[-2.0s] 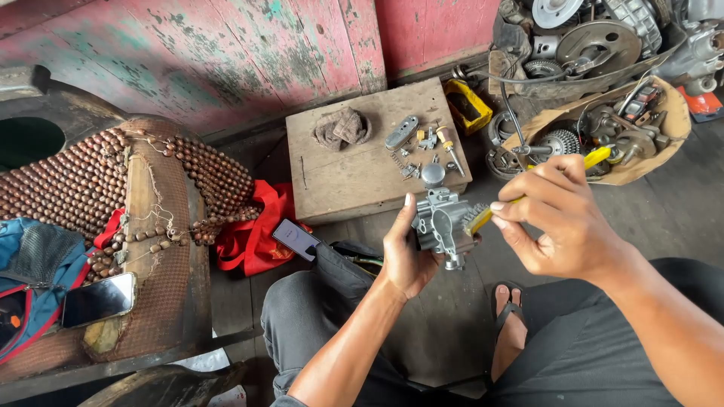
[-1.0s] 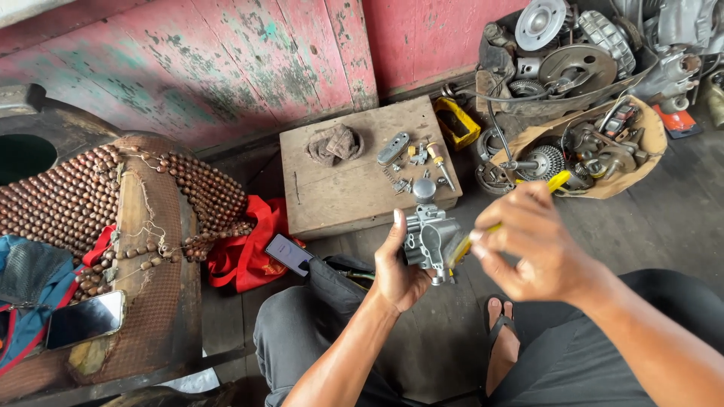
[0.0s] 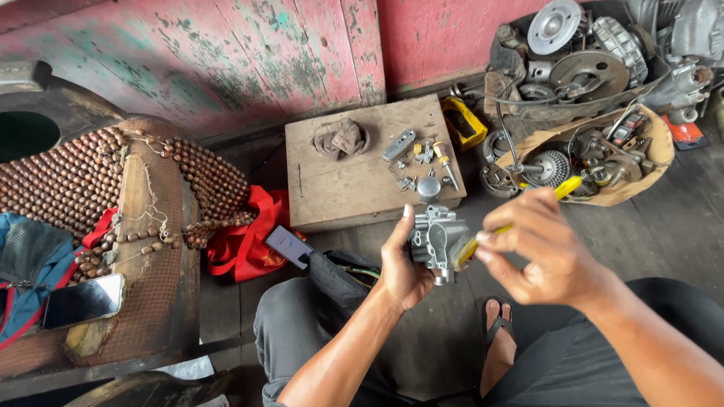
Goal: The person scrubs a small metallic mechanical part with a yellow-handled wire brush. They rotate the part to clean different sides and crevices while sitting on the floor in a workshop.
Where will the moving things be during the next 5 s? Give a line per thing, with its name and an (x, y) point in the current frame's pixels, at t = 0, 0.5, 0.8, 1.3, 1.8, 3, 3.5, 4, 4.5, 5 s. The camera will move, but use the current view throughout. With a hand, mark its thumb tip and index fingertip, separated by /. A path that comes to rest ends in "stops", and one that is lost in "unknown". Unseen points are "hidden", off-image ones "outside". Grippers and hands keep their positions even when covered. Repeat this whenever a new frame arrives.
yellow-handled wire brush: (509, 226) (506, 225) (507, 229) (514, 215) (516, 218) (519, 213) (514, 220) (506, 227) (549, 186) (529, 192)
right hand: (481, 249)/(484, 248) (473, 253)/(494, 251) (472, 257)/(490, 254) (481, 242)/(502, 241) (477, 246)/(499, 243) (484, 237)/(502, 236) (473, 246)/(491, 243) (469, 249)/(485, 249) (503, 200)/(516, 206) (509, 199)/(520, 199)

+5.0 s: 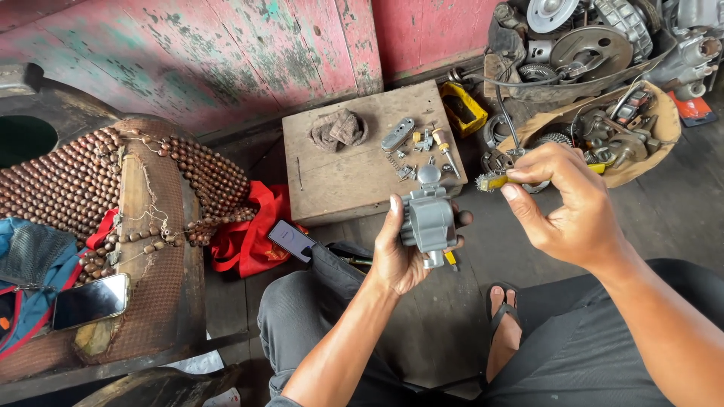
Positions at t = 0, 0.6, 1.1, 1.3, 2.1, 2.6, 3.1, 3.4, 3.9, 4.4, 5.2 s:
silver metal carburetor body: (430, 224) (437, 226) (442, 225) (445, 224) (448, 226) (442, 225) (434, 222) stops
yellow-handled wire brush: (529, 176) (527, 181) (527, 183) (528, 178) (521, 187) (519, 194) (501, 222) (493, 230) (488, 243) (482, 232) (481, 230)
left hand: (394, 196)/(449, 199) (407, 190)/(472, 206) (426, 221)/(465, 207) (425, 212)/(457, 187) (409, 197)/(464, 184) (404, 192)/(467, 201) (395, 193)/(445, 186) (396, 191)/(440, 180) (395, 193)/(436, 180) (399, 194)/(438, 180) (398, 195)/(442, 182)
right hand: (509, 184)/(520, 184) (503, 193)/(513, 195) (501, 199)/(511, 201) (507, 192)/(518, 194) (504, 197)/(511, 191) (502, 203)/(505, 192) (472, 218)/(474, 218) (467, 220)/(474, 221) (467, 227)/(474, 235) (466, 220)/(476, 228) (470, 218)/(480, 226)

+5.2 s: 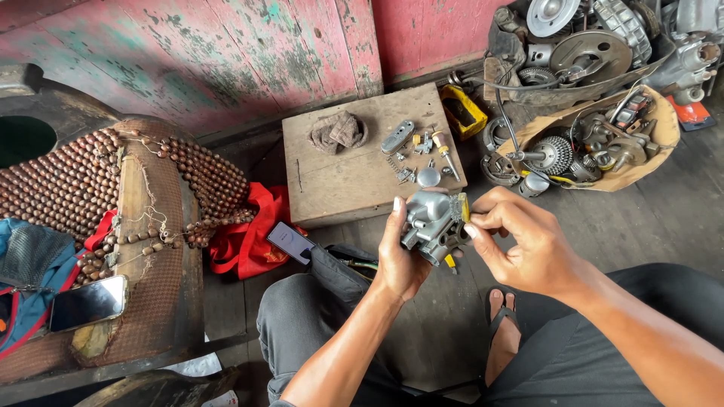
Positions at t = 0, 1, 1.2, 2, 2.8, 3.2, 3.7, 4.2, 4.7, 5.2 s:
silver metal carburetor body: (432, 225) (430, 225) (432, 223) (433, 227) (434, 227) (434, 228) (437, 230) (440, 232) (444, 236) (447, 237)
yellow-handled wire brush: (482, 234) (481, 241) (487, 230) (489, 246) (483, 235) (478, 249) (513, 194) (517, 201) (509, 212) (513, 214)
left hand: (399, 198)/(443, 185) (393, 197)/(443, 187) (396, 199)/(444, 187) (404, 203)/(447, 189) (404, 201)/(446, 188) (407, 202)/(445, 188) (398, 198)/(455, 195) (402, 197)/(461, 193) (413, 201)/(469, 198) (419, 205)/(467, 208)
right hand: (471, 222)/(480, 230) (467, 226)/(471, 231) (477, 214)/(482, 219) (467, 229)/(471, 235) (469, 225)/(477, 232) (462, 235)/(467, 243) (499, 201)/(509, 195) (499, 202)/(504, 196) (486, 229)/(492, 224) (490, 234)/(496, 231)

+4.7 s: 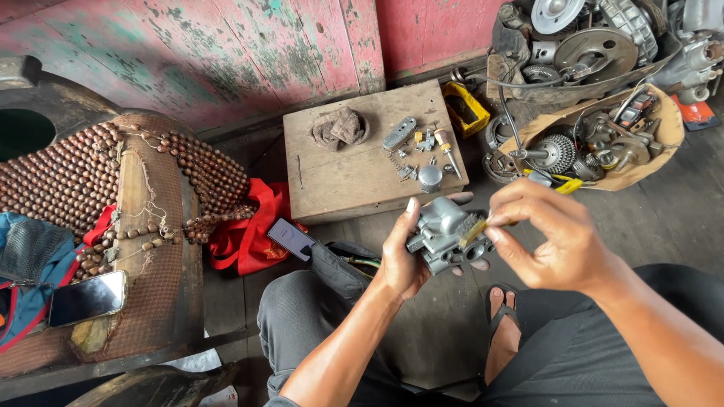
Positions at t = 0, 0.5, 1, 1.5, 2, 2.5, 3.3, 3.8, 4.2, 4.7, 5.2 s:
yellow-handled wire brush: (514, 211) (517, 213) (521, 204) (526, 198) (528, 205) (539, 194) (525, 206) (539, 189) (522, 206) (537, 194) (533, 194)
left hand: (416, 199)/(472, 196) (421, 203)/(470, 207) (426, 206)/(472, 205) (434, 208)/(474, 234) (422, 204)/(477, 217) (432, 207)/(474, 238) (429, 201)/(478, 231) (425, 200)/(476, 235) (424, 199)/(474, 230) (422, 202)/(476, 237) (424, 205)/(473, 239)
right hand: (490, 228)/(495, 224) (494, 233)/(500, 230) (492, 223)/(499, 221) (501, 214)/(505, 212) (505, 224)/(508, 223) (504, 206)/(510, 215) (492, 227)/(498, 229) (506, 204)/(514, 208) (495, 230)/(496, 232) (507, 210)/(515, 214) (502, 212)/(509, 217)

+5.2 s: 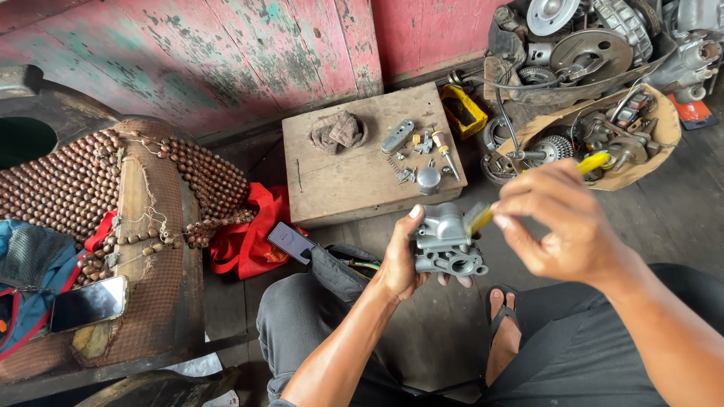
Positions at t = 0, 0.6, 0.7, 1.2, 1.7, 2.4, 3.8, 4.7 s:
left hand: (420, 207)/(470, 240) (419, 207)/(470, 234) (418, 206)/(470, 225) (414, 201)/(469, 204) (397, 195)/(473, 202) (404, 196)/(479, 211) (394, 200)/(473, 227) (400, 203)/(475, 223)
right hand: (497, 212)/(504, 218) (499, 211)/(506, 215) (507, 205)/(511, 207) (497, 214)/(502, 217) (496, 221)/(499, 221) (494, 216)/(496, 214) (505, 209)/(510, 213) (511, 201)/(515, 203)

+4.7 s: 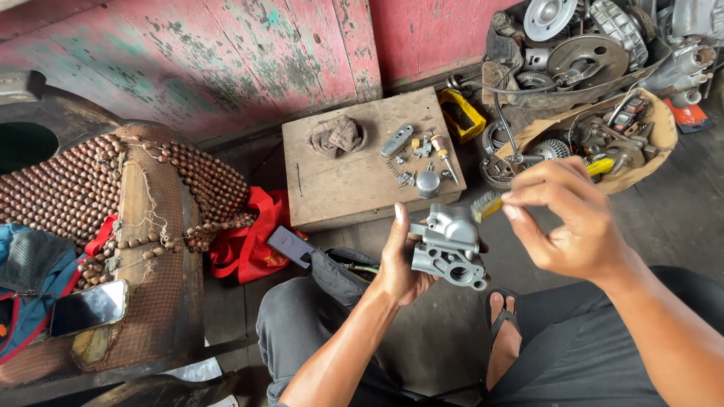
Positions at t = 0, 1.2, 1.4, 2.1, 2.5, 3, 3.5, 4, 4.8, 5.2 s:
silver metal carburetor body: (448, 246) (443, 242) (442, 240) (442, 241) (441, 240) (443, 239) (439, 237) (435, 231) stops
yellow-handled wire brush: (531, 190) (529, 196) (520, 204) (522, 203) (519, 207) (518, 206) (515, 211) stops
left hand: (399, 206)/(474, 226) (393, 200)/(470, 219) (393, 198)/(468, 211) (393, 200)/(467, 222) (394, 200)/(464, 218) (397, 199)/(464, 206) (393, 198)/(457, 211) (394, 198)/(452, 206) (394, 200)/(445, 195) (399, 204)/(444, 190)
right hand: (510, 204)/(514, 206) (506, 210)/(509, 211) (495, 222)/(500, 222) (499, 220)/(502, 224) (497, 225)/(502, 227) (496, 221)/(507, 224) (493, 226)/(505, 229) stops

